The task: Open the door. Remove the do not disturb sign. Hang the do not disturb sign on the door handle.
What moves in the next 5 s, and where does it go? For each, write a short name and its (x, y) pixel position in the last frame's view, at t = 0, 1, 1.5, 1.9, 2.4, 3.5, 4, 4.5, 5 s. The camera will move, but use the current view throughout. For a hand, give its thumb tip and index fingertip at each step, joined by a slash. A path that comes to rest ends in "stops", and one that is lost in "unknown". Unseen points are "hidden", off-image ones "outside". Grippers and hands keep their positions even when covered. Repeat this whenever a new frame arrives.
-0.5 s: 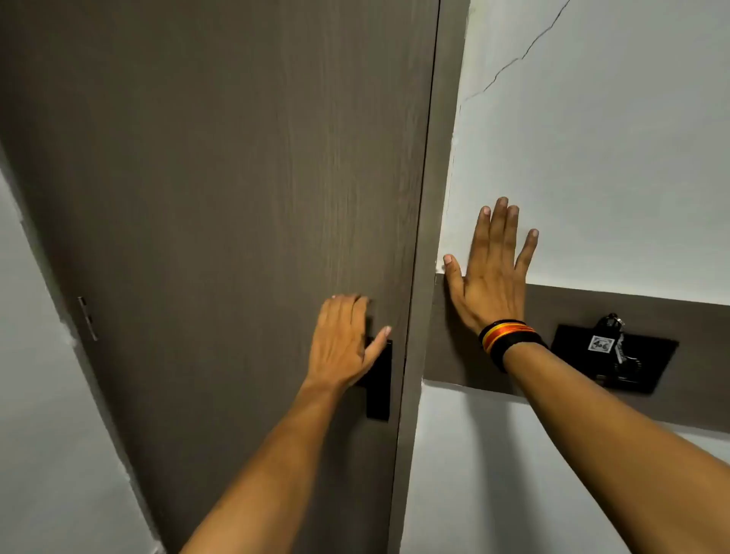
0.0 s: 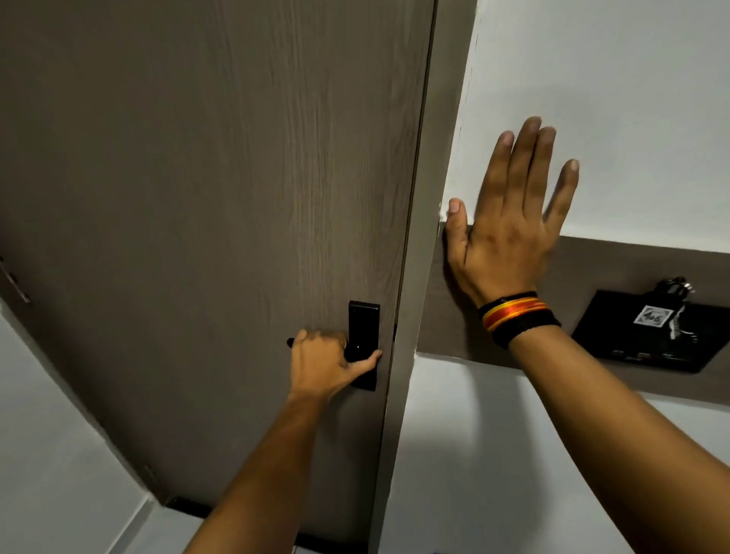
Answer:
brown wooden door with black lever handle: (228, 240) (212, 276) (181, 309) (128, 384) (67, 422) (140, 298) (195, 264) (213, 245) (213, 239)
white do not disturb sign: hidden hidden hidden outside outside (486, 298) (525, 239) (503, 237) (509, 236)
left hand: (378, 351)/(338, 364) (363, 393)/(316, 419) (303, 483)/(261, 487) outside outside (316, 464)/(269, 489) (366, 378)/(318, 407) (366, 343)/(329, 379) (374, 348)/(330, 371)
right hand: (459, 193)/(516, 133) (440, 302)/(452, 248) (352, 478)/(343, 446) (296, 548)/outside (240, 553)/outside (453, 274)/(495, 288) (480, 208)/(535, 214) (460, 207)/(513, 210) (456, 209)/(512, 210)

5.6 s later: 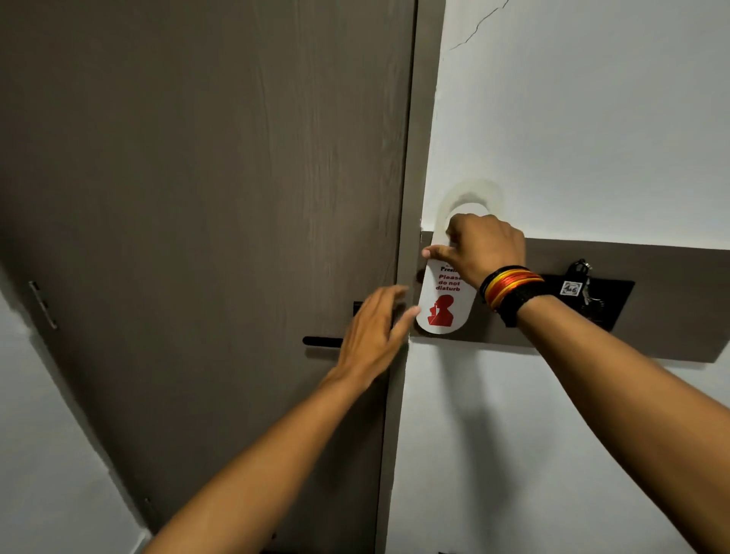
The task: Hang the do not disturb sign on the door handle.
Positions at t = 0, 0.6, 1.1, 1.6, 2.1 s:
white do not disturb sign: (459, 257) (524, 292) (717, 379) outside outside
left hand: (418, 307)/(408, 291) (489, 313)/(493, 326) (691, 403)/(688, 404) outside outside
right hand: (420, 244)/(457, 246) (567, 317)/(561, 323) outside outside outside

